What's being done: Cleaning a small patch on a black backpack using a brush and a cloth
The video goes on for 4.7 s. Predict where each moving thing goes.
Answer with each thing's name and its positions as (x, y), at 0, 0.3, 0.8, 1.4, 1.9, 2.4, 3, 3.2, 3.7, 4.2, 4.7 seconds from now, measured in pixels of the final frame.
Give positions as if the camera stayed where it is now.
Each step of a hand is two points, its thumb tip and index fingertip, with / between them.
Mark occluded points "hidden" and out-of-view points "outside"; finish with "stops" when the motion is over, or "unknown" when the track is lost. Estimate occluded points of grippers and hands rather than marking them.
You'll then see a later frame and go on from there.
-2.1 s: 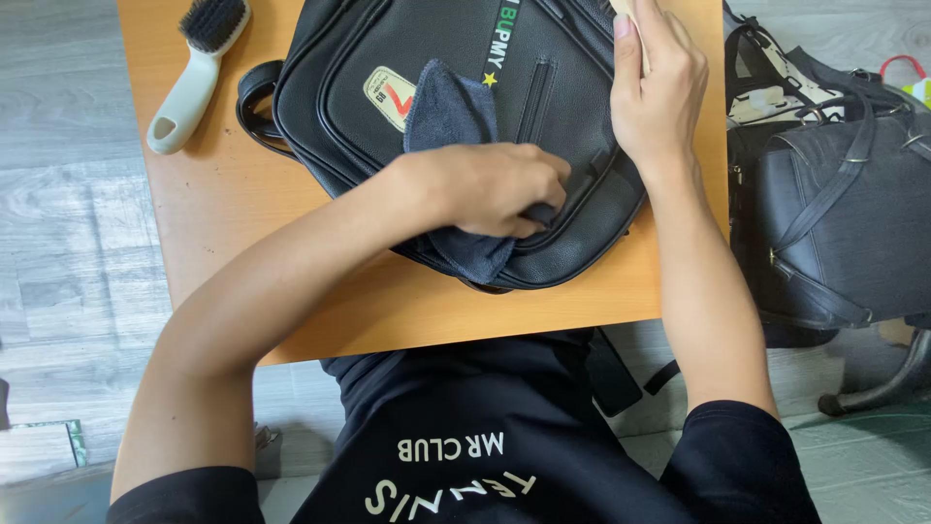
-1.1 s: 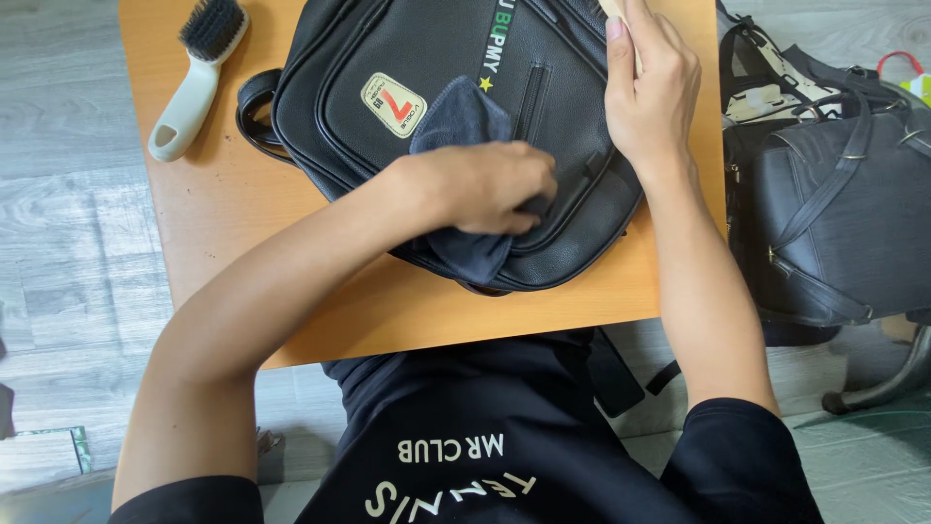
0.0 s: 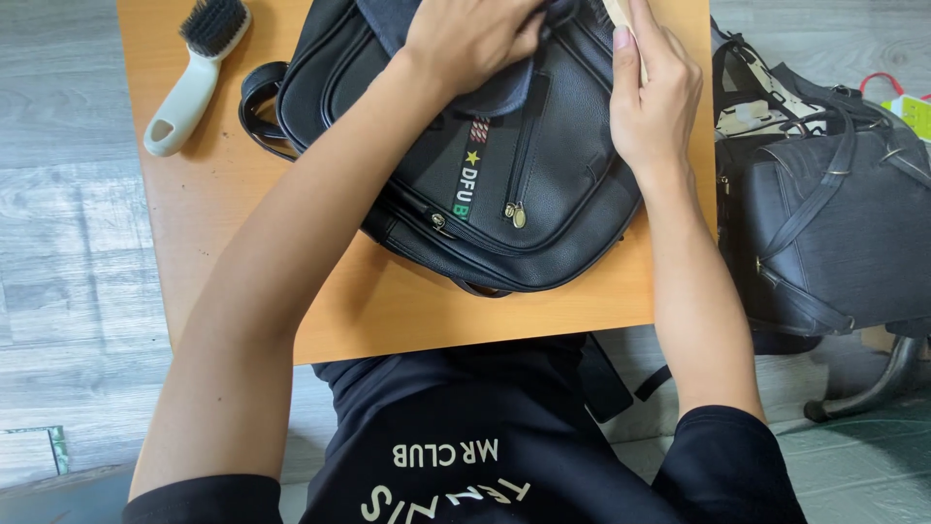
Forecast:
dark blue-gray cloth: (440, 114) (401, 90) (306, 75) (286, 106) (292, 116) stops
small wooden brush: (623, 25) (627, 36) (612, 31) outside (487, 111) (480, 133) (466, 144) (460, 177) (472, 152) (465, 153) (470, 145)
right hand: (626, 34)/outside (623, 36)/outside (613, 43)/(617, 2) (592, 12)/outside (505, 129)/(493, 82) (491, 156)/(463, 123) (477, 169)/(456, 141) (473, 180)/(452, 160) (481, 169)/(455, 138) (479, 165)/(452, 132) (482, 159)/(457, 127)

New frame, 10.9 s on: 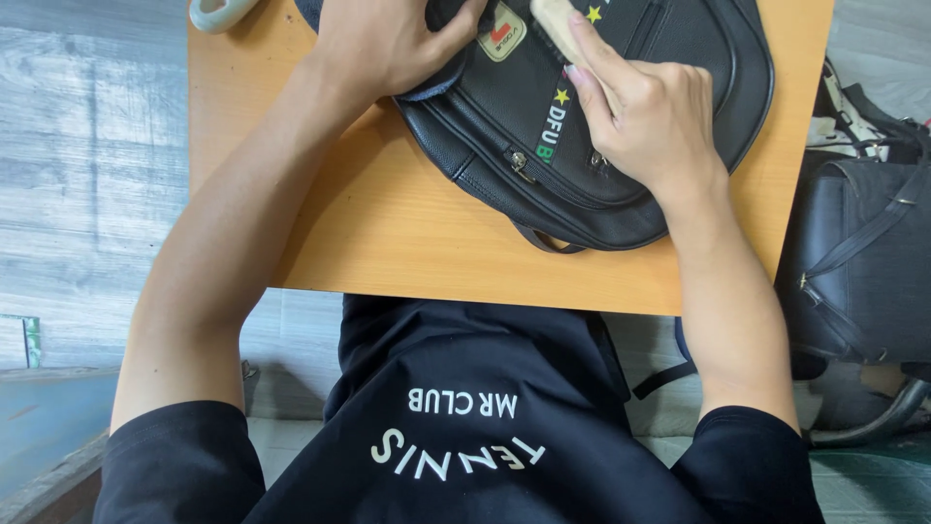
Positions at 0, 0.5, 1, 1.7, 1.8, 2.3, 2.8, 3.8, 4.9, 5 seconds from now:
small wooden brush: (580, 51) (548, 107) (566, 64) (554, 87) (589, 48) (575, 52) stops
right hand: (580, 70)/(576, 16) (555, 123)/(532, 86) (577, 88)/(558, 50) (559, 107)/(547, 78) (592, 67)/(580, 14) (580, 73)/(567, 23) (582, 73)/(569, 23) (582, 72)/(568, 21) (578, 72)/(582, 11) (578, 65)/(590, 1)

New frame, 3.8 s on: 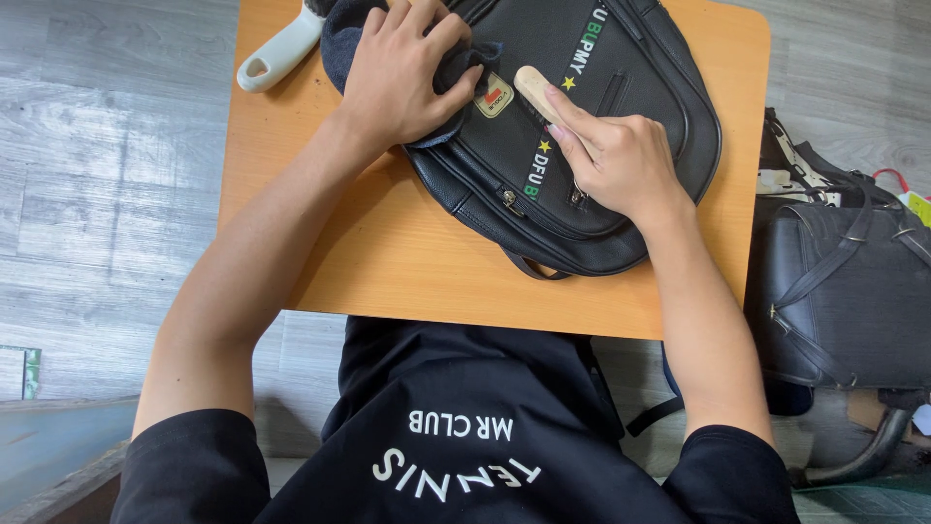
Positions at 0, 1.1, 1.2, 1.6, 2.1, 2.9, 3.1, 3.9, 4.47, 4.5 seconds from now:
small wooden brush: (557, 115) (560, 116) (557, 112) (564, 112) (564, 112) (564, 112) (552, 127) (545, 113) (531, 138) (528, 143)
left hand: (480, 69)/(462, 40) (482, 68)/(461, 47) (495, 73)/(465, 38) (429, 61)/(418, 22) (237, 99)/(206, 157) (240, 43)/(216, 25) (499, 82)/(478, 31) (489, 57)/(473, 46) stops
right hand: (562, 129)/(549, 90) (559, 129)/(560, 82) (558, 123)/(566, 75) (648, 91)/(657, 42) (741, 115)/(740, 120) (711, 78)/(755, 23) (539, 141)/(560, 77) (544, 120)/(531, 80) (529, 144)/(516, 110) (524, 155)/(507, 119)

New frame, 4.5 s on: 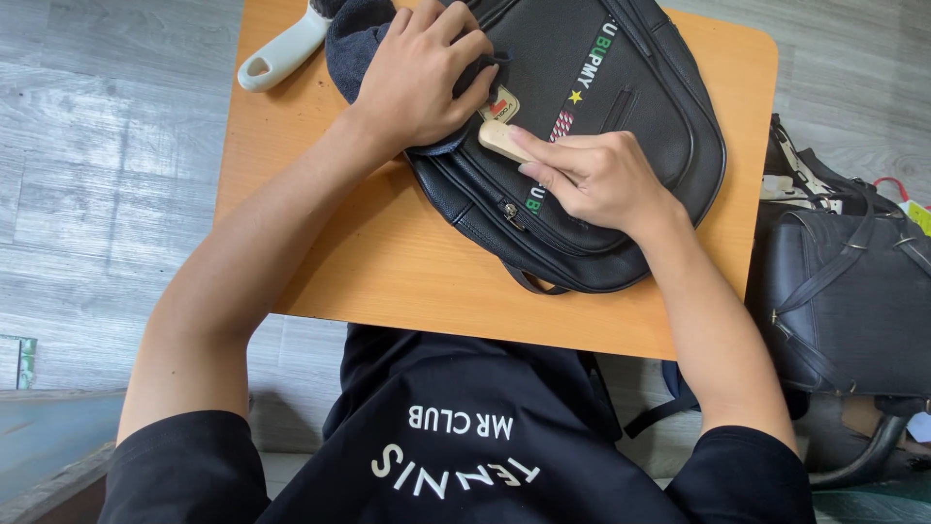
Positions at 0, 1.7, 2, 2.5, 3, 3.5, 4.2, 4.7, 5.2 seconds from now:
small wooden brush: (532, 154) (546, 128) (546, 128) (545, 128) (547, 129) (557, 117) (566, 109) (535, 155) (560, 126)
right hand: (527, 166)/(512, 131) (549, 138)/(534, 99) (548, 139)/(533, 100) (548, 139)/(533, 100) (549, 138)/(534, 99) (556, 130)/(548, 86) (564, 124)/(553, 81) (537, 158)/(519, 127) (553, 138)/(542, 103)

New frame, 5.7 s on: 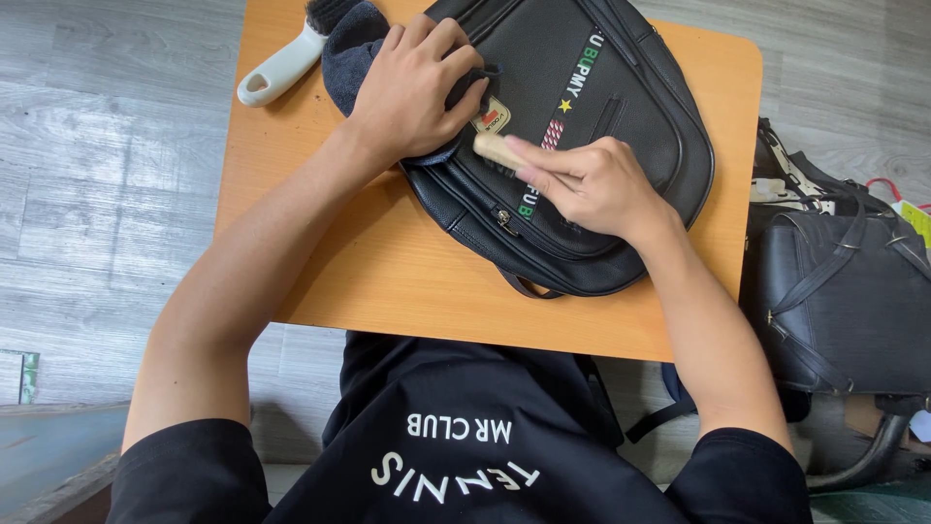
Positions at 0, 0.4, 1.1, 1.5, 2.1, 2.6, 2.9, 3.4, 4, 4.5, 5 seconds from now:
small wooden brush: (528, 163) (547, 135) (556, 129) (552, 129) (558, 127) (541, 144) (556, 129) (544, 142) (545, 143) (549, 136) (548, 133)
right hand: (533, 164)/(517, 131) (544, 146)/(533, 112) (550, 141)/(539, 104) (545, 149)/(530, 118) (554, 140)/(545, 108) (544, 149)/(531, 114) (551, 140)/(541, 102) (542, 151)/(528, 118) (539, 155)/(526, 120) (550, 144)/(538, 107) (548, 141)/(538, 104)

